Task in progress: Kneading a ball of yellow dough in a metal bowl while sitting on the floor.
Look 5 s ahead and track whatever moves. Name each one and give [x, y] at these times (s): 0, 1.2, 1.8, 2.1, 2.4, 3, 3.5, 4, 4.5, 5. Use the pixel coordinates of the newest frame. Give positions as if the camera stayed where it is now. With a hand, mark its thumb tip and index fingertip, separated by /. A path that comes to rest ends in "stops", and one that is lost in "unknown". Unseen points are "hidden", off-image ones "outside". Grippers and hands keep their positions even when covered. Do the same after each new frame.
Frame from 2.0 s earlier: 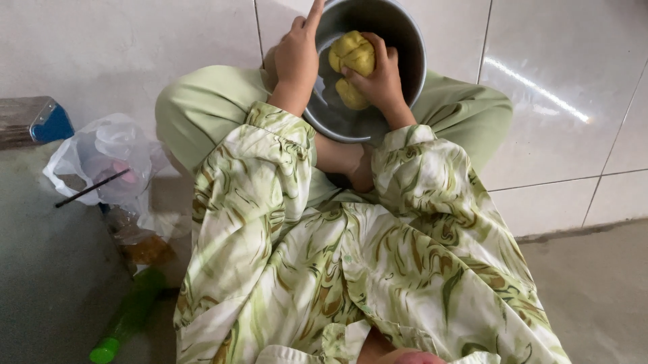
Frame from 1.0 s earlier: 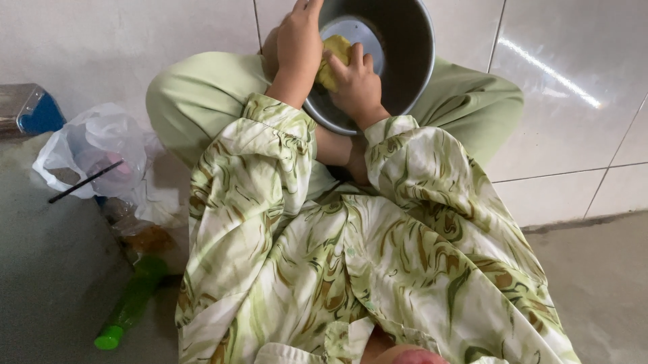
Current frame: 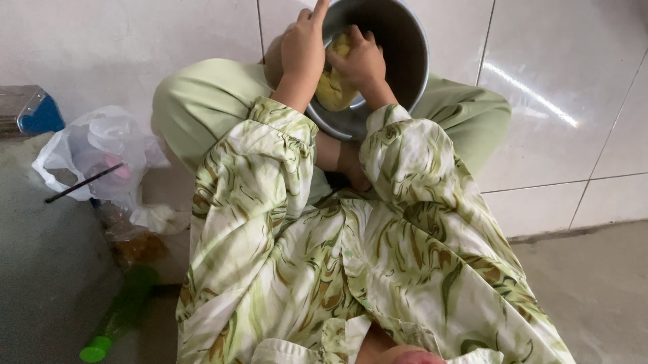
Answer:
yellow dough ball: [336, 77] [359, 76] [353, 68] [348, 59] [361, 71] [367, 61] [365, 61] [351, 65] [345, 63] [350, 70]
right hand: [330, 55]/[350, 27] [364, 49]/[377, 37] [342, 86]/[348, 61] [349, 49]/[361, 41] [360, 42]/[369, 37] [344, 88]/[360, 47] [357, 90]/[360, 62] [342, 92]/[344, 67] [338, 65]/[349, 35] [341, 115]/[355, 56]

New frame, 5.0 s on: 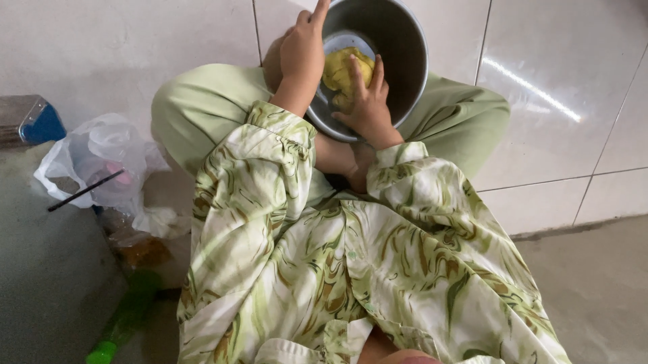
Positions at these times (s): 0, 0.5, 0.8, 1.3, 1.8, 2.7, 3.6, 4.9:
yellow dough ball: [346, 73] [344, 64] [341, 69] [339, 68] [360, 76] [344, 75] [352, 69] [346, 60]
left hand: [313, 34]/outside [311, 40]/[323, 9] [307, 39]/[319, 5] [314, 39]/[323, 7] [308, 37]/outside stops
right hand: [339, 118]/[351, 59] [339, 89]/[351, 51] [338, 91]/[356, 46] [337, 59]/[349, 43] [361, 84]/[383, 45] [337, 58]/[351, 36] [344, 72]/[359, 37] [337, 85]/[358, 42]

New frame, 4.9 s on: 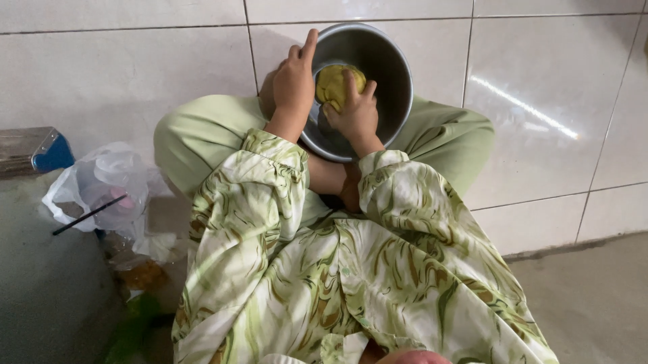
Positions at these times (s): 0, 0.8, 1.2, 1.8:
yellow dough ball: [338, 86] [339, 91] [343, 82] [362, 78]
right hand: [330, 109]/[348, 70] [324, 126]/[340, 78] [334, 101]/[351, 64] [337, 89]/[363, 58]

